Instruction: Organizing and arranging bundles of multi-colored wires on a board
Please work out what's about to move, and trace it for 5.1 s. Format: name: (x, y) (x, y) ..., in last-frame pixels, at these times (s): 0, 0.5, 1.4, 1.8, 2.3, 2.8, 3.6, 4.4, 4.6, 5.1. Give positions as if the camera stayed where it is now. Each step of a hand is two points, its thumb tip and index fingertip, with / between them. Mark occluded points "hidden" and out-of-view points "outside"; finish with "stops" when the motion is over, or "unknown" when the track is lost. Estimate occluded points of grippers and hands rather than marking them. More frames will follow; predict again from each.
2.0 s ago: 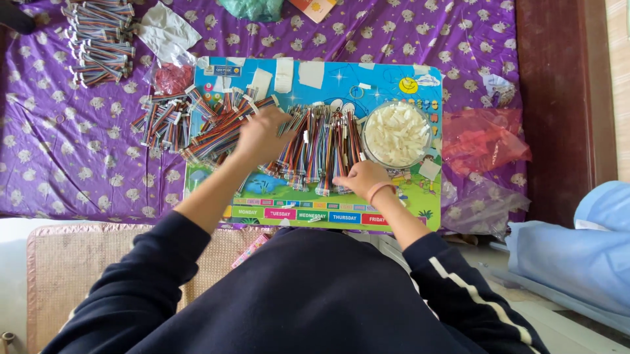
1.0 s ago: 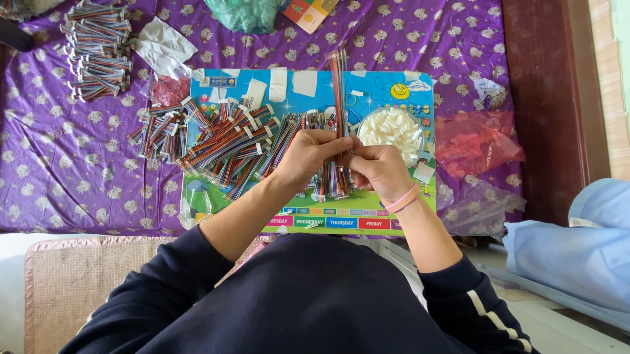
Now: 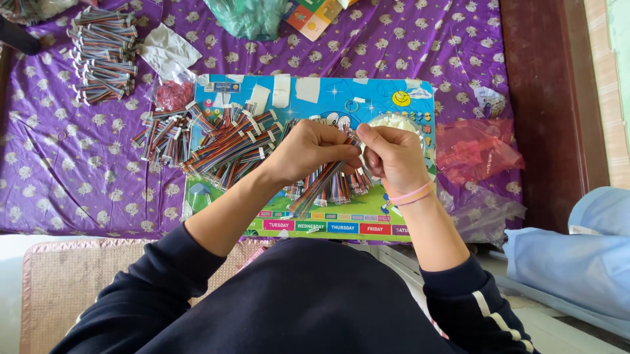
multi-colored wire bundle: (321, 180) (322, 180) (311, 169) (308, 171) (302, 166) (293, 163) stops
small white plastic connector: hidden hidden hidden (347, 145) (349, 149) (347, 154) (348, 155) (349, 160) stops
handful of white connectors: hidden hidden (366, 151) (365, 166) (359, 172) (376, 171) (376, 174) (376, 176) stops
left hand: (358, 152)/(357, 160) (357, 149)/(358, 154) (342, 141)/(345, 148) (343, 154)/(346, 158) (342, 155)/(347, 158) (336, 165)/(338, 167) (334, 167)/(336, 166) (334, 168)/(335, 170) stops
right hand: (358, 125)/(367, 157) (355, 127)/(353, 133) (363, 137)/(354, 127) (349, 134)/(343, 133) (347, 149)/(339, 149) (357, 158)/(348, 149) (356, 159)/(349, 148) (355, 162)/(347, 153) stops

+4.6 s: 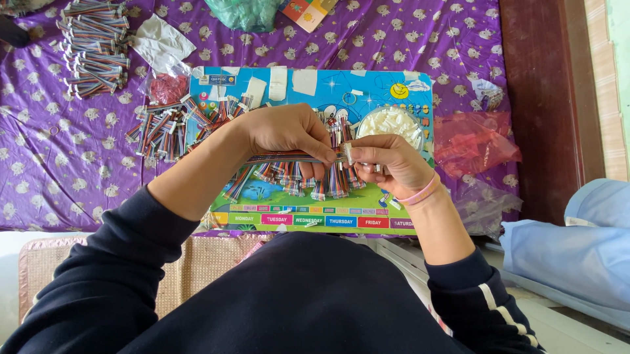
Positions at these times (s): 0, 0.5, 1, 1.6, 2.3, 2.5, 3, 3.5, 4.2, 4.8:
multi-colored wire bundle: (290, 155) (290, 157) (289, 159) (289, 158) (293, 164) (292, 165) (292, 170) (296, 168) (298, 156) (203, 140)
left hand: (334, 161)/(336, 164) (335, 161)/(338, 164) (333, 162)/(336, 164) (335, 156)/(336, 160) (333, 161)/(334, 165) (334, 164)/(336, 167) (334, 166)/(335, 168) (337, 159)/(337, 172) (342, 152)/(339, 167) (241, 119)/(235, 111)
right hand: (355, 155)/(345, 145) (354, 158)/(346, 147) (353, 156)/(345, 143) (346, 157)/(339, 136) (352, 155)/(346, 150) (353, 156)/(347, 151) (349, 159)/(346, 156) (352, 160)/(352, 155) (349, 154)/(351, 150) (339, 173)/(349, 189)

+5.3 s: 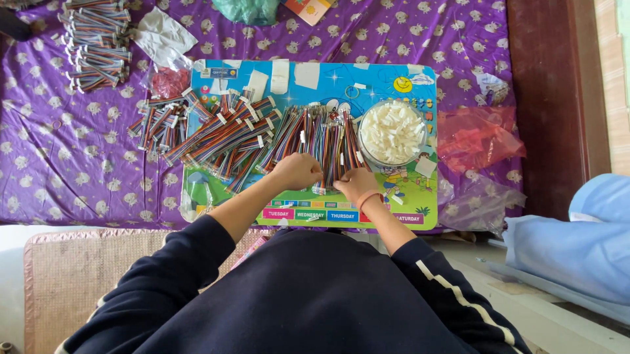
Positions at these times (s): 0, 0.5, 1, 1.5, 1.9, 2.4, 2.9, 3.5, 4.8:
multi-colored wire bundle: (332, 152) (329, 152) (345, 114) (343, 95) (337, 105) (339, 154) (328, 162) stops
left hand: (324, 178)/(322, 179) (320, 171)/(322, 181) (345, 142)/(339, 150) (361, 137)/(362, 155) (352, 114)/(359, 122) (358, 123)/(359, 130) (359, 129)/(359, 137) (355, 127)/(357, 137) (353, 129)/(352, 137)
right hand: (338, 181)/(348, 191) (333, 178)/(340, 177) (349, 156)/(349, 166) (351, 152)/(354, 157) (347, 155)/(352, 161) (370, 108)/(367, 124) (361, 110)/(359, 119) (361, 113)/(359, 121) (351, 102)/(354, 124)

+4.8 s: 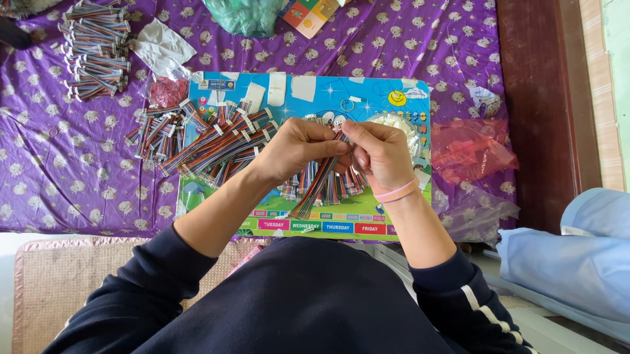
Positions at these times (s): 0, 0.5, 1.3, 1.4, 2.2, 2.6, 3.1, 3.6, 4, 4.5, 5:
multi-colored wire bundle: (318, 179) (321, 178) (308, 171) (305, 166) (303, 179) (291, 178) (288, 176) stops
handful of white connectors: hidden hidden (361, 165) (364, 162) (366, 179) (378, 180) (377, 179) (374, 179) stops
left hand: (346, 145)/(346, 153) (348, 148)/(346, 159) (339, 142)/(342, 145) (333, 134)/(336, 138) (340, 162)/(344, 166) (333, 171)/(336, 175) (331, 172)/(335, 174) (333, 168)/(333, 167) (331, 169)/(332, 170) (333, 169)/(332, 170) (333, 159)/(335, 162)
right hand: (344, 119)/(348, 141) (347, 124)/(354, 147) (356, 120)/(340, 131) (371, 136)/(344, 129) (345, 158)/(335, 150) (351, 164)/(345, 154) (354, 166)/(346, 155) (352, 162)/(343, 154) (349, 162)/(341, 156) (351, 155)/(344, 141) (350, 149)/(344, 151)

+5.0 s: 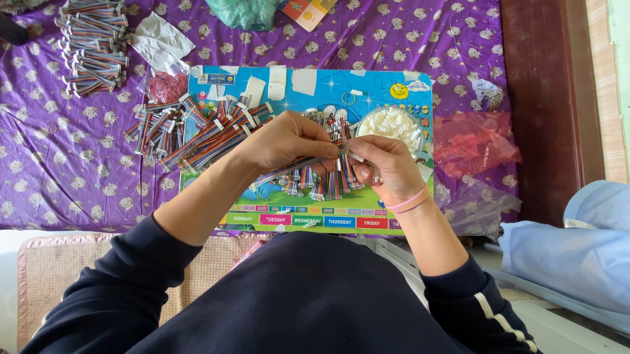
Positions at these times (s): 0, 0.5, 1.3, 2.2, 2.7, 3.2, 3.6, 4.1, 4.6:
small white plastic connector: (345, 148) (354, 153) (352, 149) (349, 153) (348, 158) (347, 160) (345, 158) (344, 158) (341, 168)
left hand: (335, 153)/(338, 155) (339, 154)/(340, 156) (336, 159)/(341, 161) (337, 160)/(339, 162) (337, 164)/(341, 166) (336, 169)/(339, 169) (336, 168)/(338, 171) (339, 167)/(342, 175) (328, 170)/(333, 176)
right hand: (353, 143)/(346, 145) (353, 142)/(348, 145) (357, 153)/(350, 143) (352, 154)/(349, 143) (350, 160)/(347, 151) (349, 163)/(346, 155) (347, 160)/(347, 153) (343, 163)/(344, 157) (340, 169)/(342, 163)

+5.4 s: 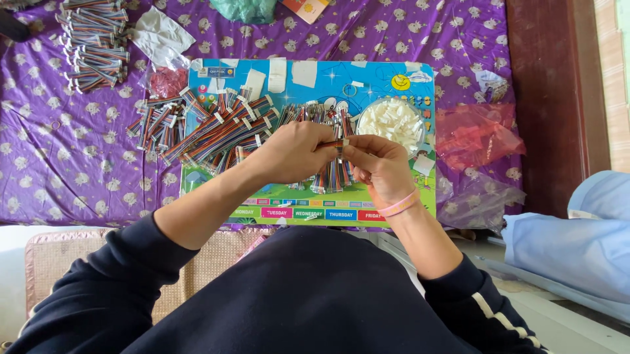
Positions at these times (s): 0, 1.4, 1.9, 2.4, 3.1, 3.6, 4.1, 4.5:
multi-colored wire bundle: (293, 155) (205, 130) stops
multi-colored wire bundle: hidden (340, 113) (335, 102) (330, 110) (330, 165) (327, 172) (323, 168) (317, 169)
left hand: (337, 150)/(326, 160) (350, 140)/(340, 151) (351, 143)/(357, 152) (343, 105)/(350, 114) (357, 119)/(356, 129) (351, 146)/(348, 152) (342, 142)/(337, 148) (346, 140)/(341, 146)
right hand: (342, 148)/(346, 142) (351, 149)/(340, 160) (345, 159)/(346, 168) (343, 164)/(352, 183) (369, 128)/(356, 138) (353, 117)/(356, 136) (347, 110)/(358, 143) (341, 112)/(346, 135)

